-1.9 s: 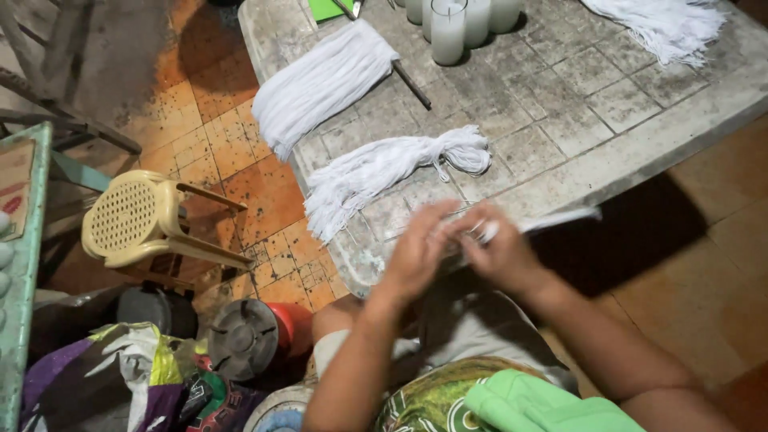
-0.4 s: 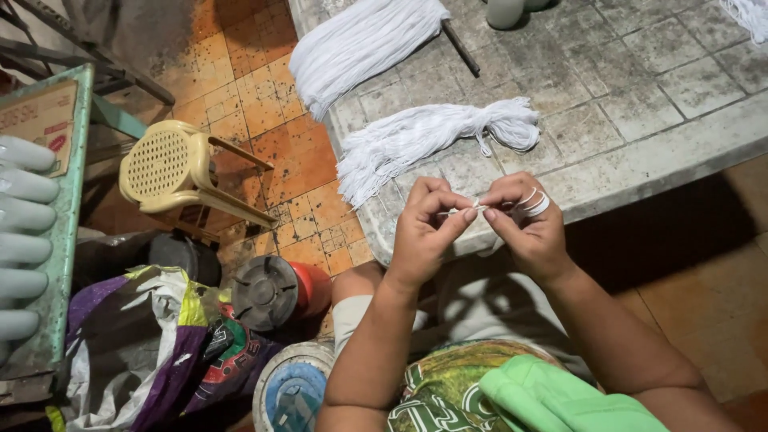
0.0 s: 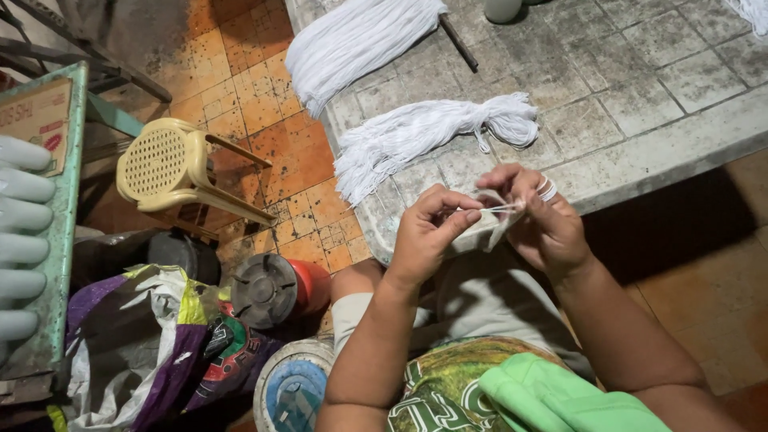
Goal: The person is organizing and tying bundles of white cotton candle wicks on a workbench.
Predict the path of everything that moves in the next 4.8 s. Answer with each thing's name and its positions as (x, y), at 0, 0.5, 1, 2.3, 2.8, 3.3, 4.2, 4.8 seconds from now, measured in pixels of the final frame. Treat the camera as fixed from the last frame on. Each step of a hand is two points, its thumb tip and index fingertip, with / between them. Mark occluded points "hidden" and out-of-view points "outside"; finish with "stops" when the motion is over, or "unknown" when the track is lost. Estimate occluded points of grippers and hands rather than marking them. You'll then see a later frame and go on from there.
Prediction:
small bunch of looped white wicks: (528, 204) (599, 173) (592, 151) (585, 181) (626, 176) (647, 137) (650, 139) (584, 169)
left hand: (478, 213)/(477, 202) (513, 233)/(525, 225) (476, 214)/(504, 195) (537, 173)/(542, 140) (410, 188)/(412, 199) (405, 199)/(402, 197) (410, 175)/(403, 177) (401, 193)/(404, 170)
right hand: (523, 198)/(518, 214) (593, 164)/(618, 81) (637, 109)/(639, 99) (567, 195)/(567, 194) (607, 135)/(616, 140) (614, 135)/(626, 133) (628, 130)/(638, 137) (562, 177)/(557, 158)

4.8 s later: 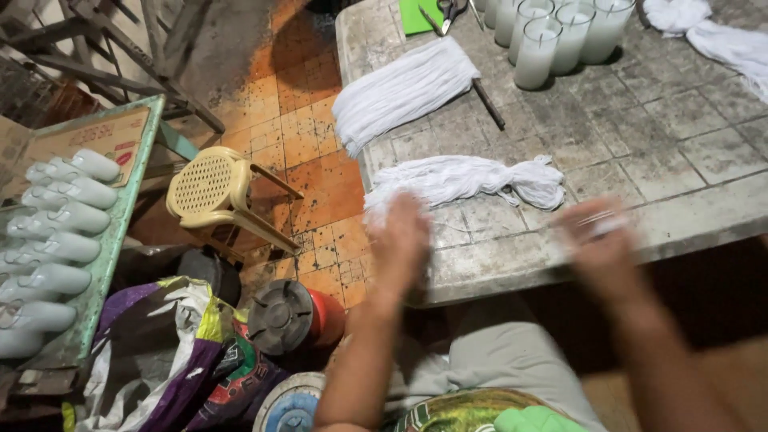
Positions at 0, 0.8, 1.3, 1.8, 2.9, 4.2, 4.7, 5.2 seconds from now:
small bunch of looped white wicks: (600, 224) (527, 245) (523, 252) (493, 276) (530, 255) (611, 201) (596, 197) (644, 223)
left hand: (425, 229)/(429, 210) (486, 248)/(483, 242) (485, 250)/(484, 243) (485, 257)/(485, 251) (480, 258)/(480, 251) (503, 197)/(507, 189) (495, 194)/(497, 187) (494, 200)/(496, 185)
right hand: (579, 230)/(574, 212) (495, 240)/(493, 238) (500, 243)/(499, 245) (487, 260)/(477, 262) (515, 244)/(509, 254) (575, 202)/(580, 194) (558, 200)/(562, 195) (660, 193)/(661, 192)

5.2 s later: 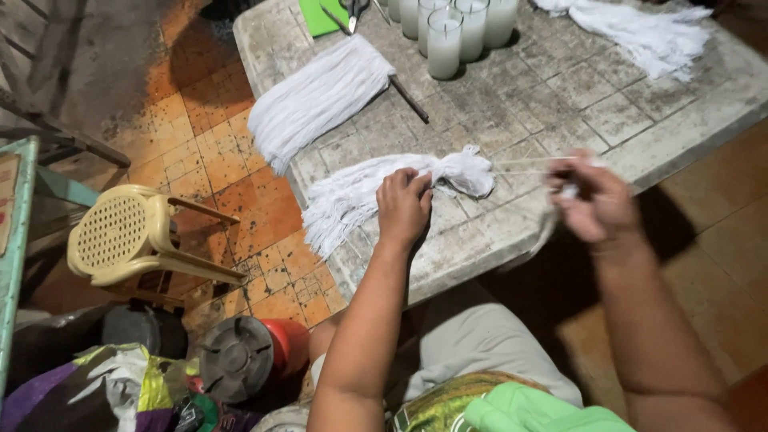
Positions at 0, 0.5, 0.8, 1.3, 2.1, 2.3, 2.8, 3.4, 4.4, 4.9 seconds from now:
small bunch of looped white wicks: (566, 194) (661, 199) (540, 221) (590, 176) (583, 174) (575, 175) (571, 177) (588, 222) (479, 249) (442, 290)
left hand: (430, 194)/(429, 179) (453, 196)/(454, 175) (494, 245)/(498, 227) (354, 244)/(355, 238) (377, 250)/(375, 254) (361, 251)/(361, 257) (361, 256)/(359, 260) (349, 242)/(353, 245) (431, 258)/(429, 241) (438, 268)/(437, 257)
right hand: (574, 164)/(576, 164) (619, 201)/(633, 196) (511, 224)/(506, 222) (563, 172)/(567, 172) (556, 170)/(561, 172) (550, 173)/(552, 177) (549, 178)/(548, 181) (595, 171)/(595, 150) (428, 247)/(445, 206) (428, 254)/(424, 264)

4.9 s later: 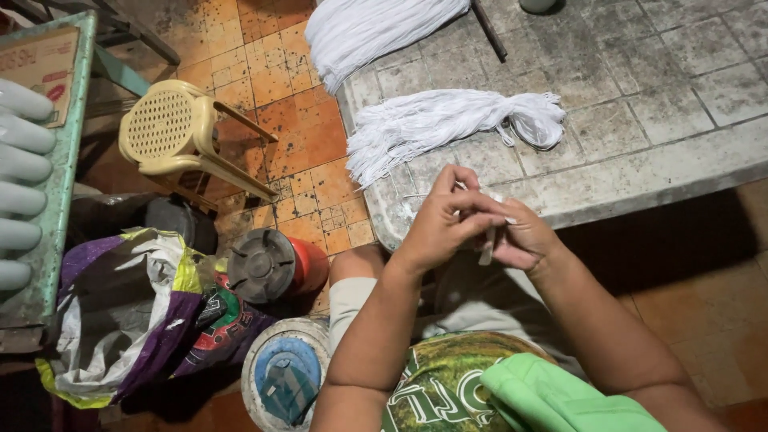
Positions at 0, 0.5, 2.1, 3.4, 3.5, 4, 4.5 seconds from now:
small bunch of looped white wicks: (492, 238) (534, 192) (670, 129) (699, 239) (598, 196) (661, 160) (610, 152)
left hand: (496, 214)/(498, 201) (484, 191)/(482, 182) (494, 189)/(497, 183) (548, 164)/(557, 136) (585, 200)/(598, 157) (413, 178)/(408, 195) (509, 181)/(527, 170)
right hand: (484, 199)/(476, 208) (493, 185)/(494, 181) (593, 132)/(597, 127) (617, 201)/(623, 210) (569, 205)/(565, 203) (631, 146)/(635, 155) (563, 156)/(562, 153)

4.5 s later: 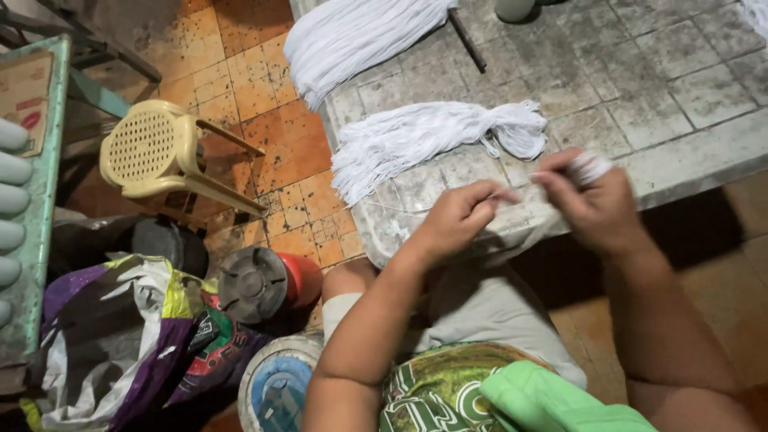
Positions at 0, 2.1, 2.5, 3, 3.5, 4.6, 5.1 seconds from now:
small bunch of looped white wicks: (584, 172) (645, 218) (700, 160) (556, 219) (493, 257) (541, 224) (526, 261)
left hand: (489, 202)/(506, 190) (376, 197)/(370, 176) (388, 210)/(372, 185) (495, 222)/(493, 194) (498, 247)/(500, 234) (488, 233)/(484, 223) (498, 235)/(500, 230)
right hand: (539, 176)/(539, 173) (690, 161)/(676, 155) (667, 150)/(690, 120) (493, 218)/(519, 171) (479, 229)/(466, 232) (502, 219)/(503, 223) (489, 298)/(482, 261)

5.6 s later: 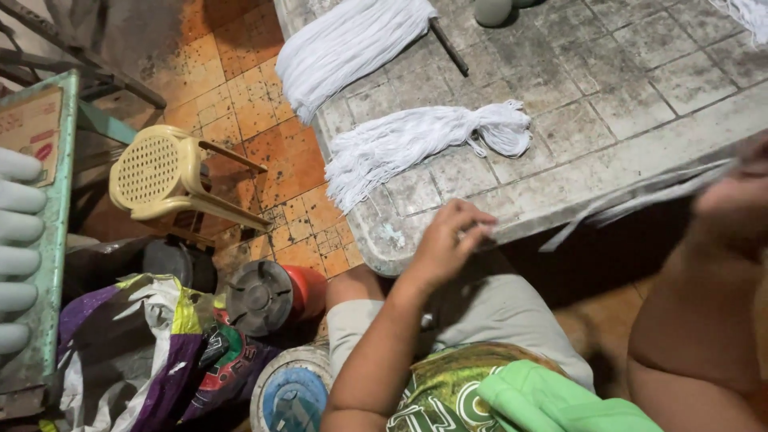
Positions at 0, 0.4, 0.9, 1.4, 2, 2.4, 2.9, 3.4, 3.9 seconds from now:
small bunch of looped white wicks: (654, 196) (574, 167) (595, 166) (596, 181) (596, 199) (631, 145) (628, 146) (633, 148) (638, 201)
left hand: (485, 226)/(494, 220) (462, 192)/(463, 186) (464, 151)/(462, 126) (461, 149)/(462, 134) (403, 203)/(405, 216) (357, 212)/(359, 210) (385, 227)/(381, 226) (392, 233)/(383, 227) (397, 237)/(382, 208)
right hand: (753, 138)/(755, 126) (498, 144)/(502, 132) (528, 131)/(531, 130) unknown

